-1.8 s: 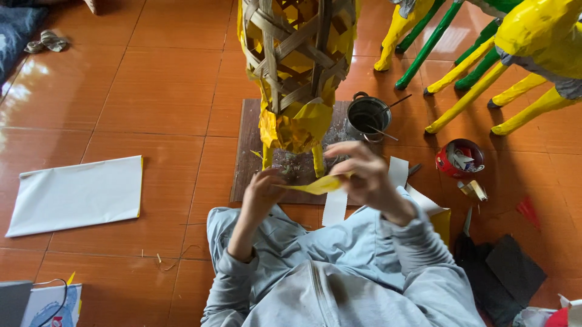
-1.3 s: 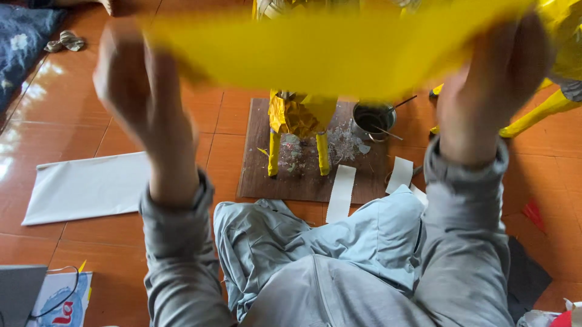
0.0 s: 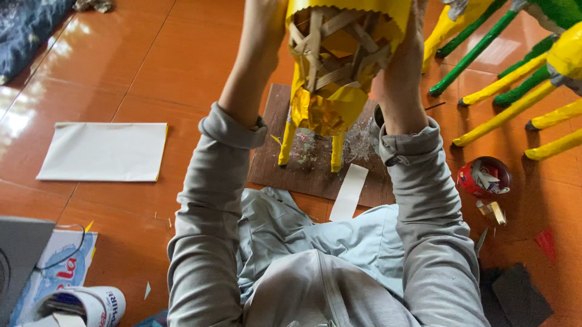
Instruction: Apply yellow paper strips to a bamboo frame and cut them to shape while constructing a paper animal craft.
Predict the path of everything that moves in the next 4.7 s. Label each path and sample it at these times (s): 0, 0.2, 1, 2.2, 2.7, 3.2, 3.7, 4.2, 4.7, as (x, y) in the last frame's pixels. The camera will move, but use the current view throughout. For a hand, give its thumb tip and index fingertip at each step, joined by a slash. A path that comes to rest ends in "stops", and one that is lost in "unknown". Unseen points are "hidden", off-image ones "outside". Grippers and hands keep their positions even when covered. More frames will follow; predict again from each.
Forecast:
yellow paper strip with white back: (350, 7) (363, 6) (312, 8) (265, 15) stops
yellow paper strip with white back: (349, 193) (349, 193) (349, 193) (329, 206) (322, 205) (304, 213) (304, 230) (293, 225) (325, 219)
left hand: outside/(273, 13) (269, 3)/(277, 13) (293, 22)/(300, 0) (295, 217)/(298, 221) (297, 215)/(301, 218) (308, 228)/(311, 224) (306, 241)/(297, 225) (298, 218)/(301, 219) (317, 229)/(323, 219)
right hand: (375, 25)/outside (382, 32)/(382, 4) (401, 47)/(357, 16) (319, 225)/(322, 218) (323, 212)/(326, 211) (310, 229)/(309, 225) (374, 161)/(388, 151) (388, 158)/(392, 154) (394, 168)/(400, 163)

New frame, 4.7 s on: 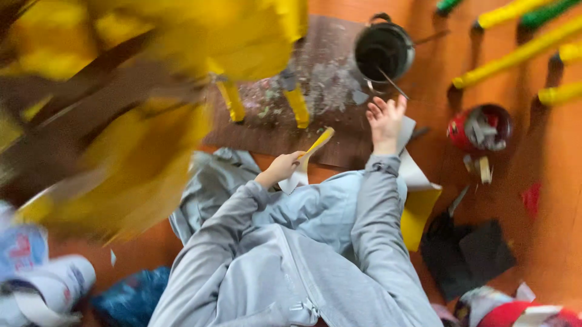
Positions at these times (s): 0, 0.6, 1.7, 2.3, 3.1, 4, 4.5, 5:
yellow paper strip with white back: (306, 159) (300, 155) hidden (287, 128) (288, 122) (287, 123) (287, 122) (276, 125)
thin glue stick applicator: (393, 84) (369, 85) hidden (276, 108) (300, 166) (295, 112) (338, 93) (387, 72)
left hand: (299, 164)/(306, 153) (293, 158)/(287, 140) (263, 129)/(277, 124) (281, 142)/(286, 141) (281, 137)/(286, 136) (283, 139)/(290, 138) (281, 137)/(286, 137) (266, 134)/(276, 133)
right hand: (393, 100)/(401, 93) (375, 99)/(372, 86) (342, 170)/(336, 167) (289, 128)/(284, 121) (314, 181)/(310, 176) (308, 134)/(301, 122) (301, 149)/(296, 141) (383, 91)/(383, 89)

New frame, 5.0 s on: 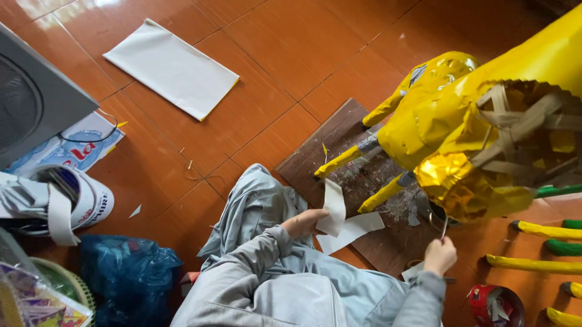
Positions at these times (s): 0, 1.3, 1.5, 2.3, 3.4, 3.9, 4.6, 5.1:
yellow paper strip with white back: (332, 208) (479, 139) (531, 99) (495, 90) (466, 88) (453, 99) (212, 102) (212, 102)
thin glue stick applicator: (445, 227) (489, 237) (489, 237) (489, 237) (489, 237) (489, 237) (489, 237) (466, 203)
left hand: (328, 211)/(333, 215) (462, 83)/(442, 91) outside/(505, 46) (555, 35)/outside (512, 86)/(525, 40) (436, 168)/(452, 161) (327, 232)/(324, 233) (327, 229)/(321, 225)
right hand: (438, 240)/(437, 238) outside outside outside outside (528, 178)/(513, 142) (364, 239)/(360, 237) (437, 210)/(440, 211)

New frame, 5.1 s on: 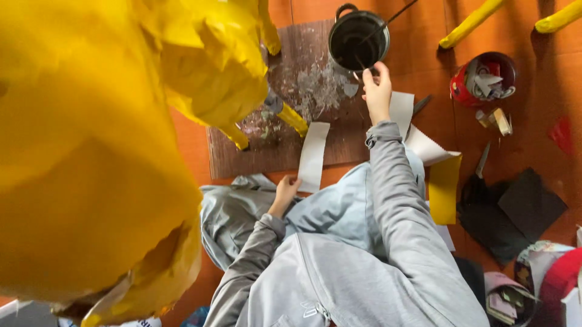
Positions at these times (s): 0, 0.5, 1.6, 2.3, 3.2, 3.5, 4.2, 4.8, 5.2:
yellow paper strip with white back: (313, 157) (303, 158) (272, 178) (287, 163) (290, 152) (292, 152) (296, 150) (298, 149) (284, 161)
thin glue stick applicator: (362, 65) (348, 73) hidden (290, 150) (329, 188) (331, 188) (315, 134) (299, 134) (328, 114)
left hand: (301, 178)/(295, 176) (286, 170)/(289, 165) (295, 162)/(295, 157) (310, 167)/(311, 162) (310, 160)/(318, 157) (311, 161)/(318, 158) (309, 162)/(317, 160) (310, 160)/(319, 158) (301, 160)/(309, 157)
right hand: (365, 72)/(371, 67) (361, 99)/(358, 90) (340, 186)/(338, 191) (322, 152)/(317, 146) (361, 204)/(354, 197) (363, 208)/(352, 193) (333, 151)/(324, 139) (344, 153)/(338, 146) (367, 162)/(365, 153)

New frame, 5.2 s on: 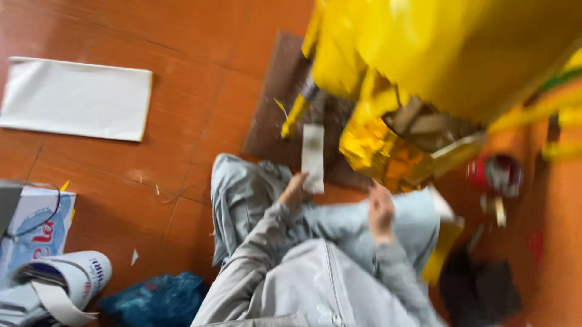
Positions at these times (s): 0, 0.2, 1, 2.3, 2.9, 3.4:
yellow paper strip with white back: (313, 159) (310, 158) (329, 169) (437, 110) (415, 61) (394, 71)
thin glue stick applicator: (351, 139) (365, 136) (425, 123) stops
left hand: (307, 170)/(314, 171) (303, 164)/(311, 164) (315, 169)/(318, 163) (303, 12)/(323, 66) outside outside
right hand: (373, 191)/(374, 182) (403, 161)/(409, 149) (340, 173)/(341, 168) outside/(522, 153) (468, 71)/(508, 38) (439, 80)/(475, 62)

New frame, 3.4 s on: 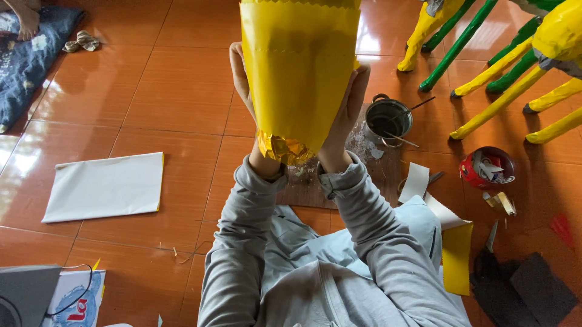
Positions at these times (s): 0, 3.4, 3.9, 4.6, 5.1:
long folded yellow and white paper strip: (454, 234) (454, 234) (429, 229) (322, 245) (318, 247)
left hand: (266, 56)/(266, 56) (249, 237)/(255, 238) (284, 237)/(291, 245) (318, 236)/(323, 224) (314, 244)/(320, 232)

